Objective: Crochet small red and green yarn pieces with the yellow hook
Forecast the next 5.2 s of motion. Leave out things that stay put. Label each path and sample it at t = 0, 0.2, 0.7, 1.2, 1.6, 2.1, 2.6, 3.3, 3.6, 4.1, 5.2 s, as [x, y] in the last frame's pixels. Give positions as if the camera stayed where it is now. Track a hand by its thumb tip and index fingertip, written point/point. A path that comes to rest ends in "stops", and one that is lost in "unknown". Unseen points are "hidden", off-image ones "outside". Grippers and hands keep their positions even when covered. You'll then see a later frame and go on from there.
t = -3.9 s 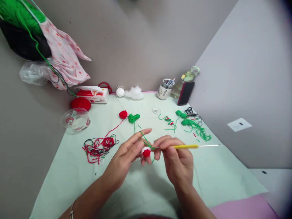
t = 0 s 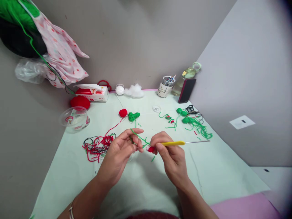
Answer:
yellow crochet hook: [172, 144] [173, 145] [171, 149] [172, 150] [173, 154] [164, 180] [182, 150] [165, 168] [180, 151] [172, 142] [174, 151]
small red, white and green crochet piece: [151, 148] [151, 148] [150, 150] [151, 146] [151, 147] [147, 152] [143, 152] [144, 150] [139, 150] [143, 152] [143, 154]
left hand: [139, 141]/[143, 132] [145, 143]/[145, 130] [146, 145]/[149, 129] [141, 143]/[145, 131] [147, 144]/[143, 131] [149, 147]/[148, 133] [145, 148]/[143, 130] [146, 146]/[141, 128] [142, 145]/[144, 132] [146, 149]/[145, 134] [145, 149]/[144, 135]
right hand: [157, 142]/[151, 151] [157, 143]/[151, 151] [155, 146]/[148, 152] [156, 143]/[149, 146] [156, 145]/[149, 146] [152, 156]/[145, 154] [165, 147]/[156, 148] [148, 151]/[141, 149] [160, 146]/[153, 146] [159, 142]/[153, 145] [157, 147]/[149, 150]

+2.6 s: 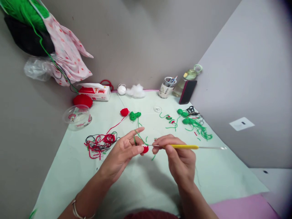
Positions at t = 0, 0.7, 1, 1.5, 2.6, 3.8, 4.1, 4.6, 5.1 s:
yellow crochet hook: [182, 147] [166, 164] [181, 148] [173, 140] [175, 147] [176, 145] [171, 167] [174, 147] [178, 144]
left hand: [147, 145]/[145, 128] [148, 143]/[143, 127] [144, 142]/[146, 130] [148, 146]/[147, 132] [147, 146]/[146, 133] [145, 147]/[146, 138] [146, 147]/[145, 136] [146, 146]/[146, 134] [144, 145]/[146, 137]
right hand: [166, 144]/[158, 145] [150, 149]/[144, 145] [161, 143]/[155, 143] [160, 140]/[154, 142] [158, 145]/[150, 147] [161, 145]/[153, 149] [154, 156]/[144, 155] [159, 145]/[151, 147] [160, 143]/[152, 145]

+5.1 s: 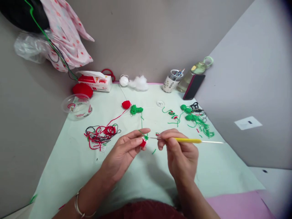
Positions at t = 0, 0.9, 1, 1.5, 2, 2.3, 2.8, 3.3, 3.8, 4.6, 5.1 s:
yellow crochet hook: [185, 140] [159, 170] [170, 163] [162, 165] [175, 138] [173, 135] [173, 136] [171, 144] [173, 143] [181, 139] [182, 159]
small red, white and green crochet piece: [143, 142] [143, 142] [147, 146] [145, 143] [151, 143] [151, 147] [152, 155] [150, 152] [150, 150] [147, 148] [145, 144]
small green yarn bundle: [136, 109] [136, 109] [136, 109] [136, 109] [136, 109] [134, 115] [132, 119] stops
left hand: [147, 139]/[150, 131] [149, 141]/[147, 126] [148, 140]/[148, 127] [150, 140]/[150, 129] [151, 145]/[149, 130] [153, 147]/[153, 130] [153, 149]/[157, 134] [151, 145]/[151, 129] [152, 149]/[151, 131] [148, 143]/[148, 130] [148, 144]/[146, 129]
right hand: [165, 138]/[157, 139] [151, 149]/[142, 145] [155, 146]/[147, 143] [152, 144]/[146, 140] [160, 137]/[153, 138] [163, 136]/[156, 140] [163, 140]/[157, 146] [150, 149]/[153, 148] [158, 146]/[152, 146] [168, 140]/[159, 144] [161, 152]/[151, 153]

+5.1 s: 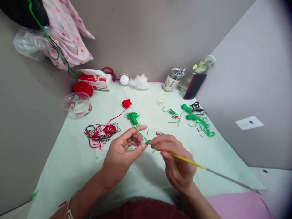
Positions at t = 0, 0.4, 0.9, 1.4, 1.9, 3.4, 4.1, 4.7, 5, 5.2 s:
yellow crochet hook: [183, 158] [176, 171] [189, 150] [176, 154] [177, 134] [172, 153] [175, 135] [177, 134] [182, 159] [167, 171]
right hand: [162, 150]/[152, 151] [156, 153]/[146, 152] [166, 145]/[156, 145] [159, 144]/[151, 141] [165, 135]/[156, 139] [152, 145]/[144, 142] [162, 135]/[155, 138] [165, 134]/[157, 140] [159, 151]/[150, 148] [151, 152]/[143, 147]

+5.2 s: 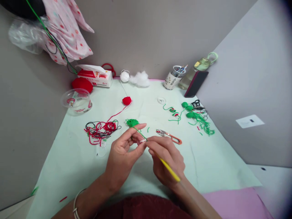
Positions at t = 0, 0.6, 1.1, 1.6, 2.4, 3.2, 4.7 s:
yellow crochet hook: [168, 167] [178, 142] [181, 135] [182, 134] [177, 139] [180, 133] [132, 162]
small red, white and green crochet piece: [144, 141] [147, 144] [142, 138] [144, 141] [145, 140] [149, 135] [136, 137]
small green yarn bundle: [132, 123] [130, 128] hidden hidden [138, 152] [127, 132] [135, 153]
left hand: [150, 140]/[147, 127] [148, 140]/[148, 127] [146, 135]/[147, 127] [147, 138]/[148, 128] [150, 137]/[149, 125] [145, 135]/[143, 123] [135, 132]/[131, 130]
right hand: [152, 149]/[144, 144] [161, 137]/[153, 139] [163, 135]/[155, 136] [166, 133]/[156, 136] [156, 137]/[147, 136] [162, 130]/[156, 130] [171, 134]/[164, 141]

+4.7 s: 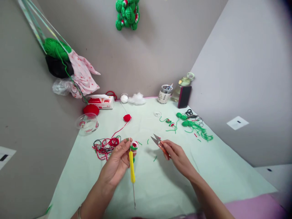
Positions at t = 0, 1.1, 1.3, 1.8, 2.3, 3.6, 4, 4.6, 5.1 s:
yellow crochet hook: [132, 167] [130, 161] [124, 158] [121, 153] [124, 152] [123, 158] [141, 133] [145, 112] [142, 119]
small red, white and green crochet piece: [134, 146] [137, 150] [132, 147] [124, 144] [125, 144] [122, 144] [127, 128] [131, 114] [130, 119]
small green yarn bundle: [134, 159] [137, 157] [134, 152] [132, 148] [132, 148] [132, 148] [132, 148] [126, 135] hidden
orange-handled thread snips: [161, 146] [150, 135] [147, 135] [140, 134] [130, 142] [150, 130] hidden hidden hidden
left hand: [133, 142]/[129, 140] [138, 140]/[134, 145] [132, 138]/[128, 142] [126, 136]/[123, 140] [125, 136]/[123, 140] [124, 136]/[121, 136] [125, 122]/[125, 125] [132, 113]/[131, 109] [135, 118]/[134, 111]
right hand: [164, 142]/[161, 149] [140, 140]/[142, 145] [138, 139]/[141, 144] [139, 139]/[137, 146] [133, 143]/[132, 158] [134, 148]/[126, 144] [137, 133]/[127, 126] [140, 108]/[133, 112] [130, 119]/[125, 116]

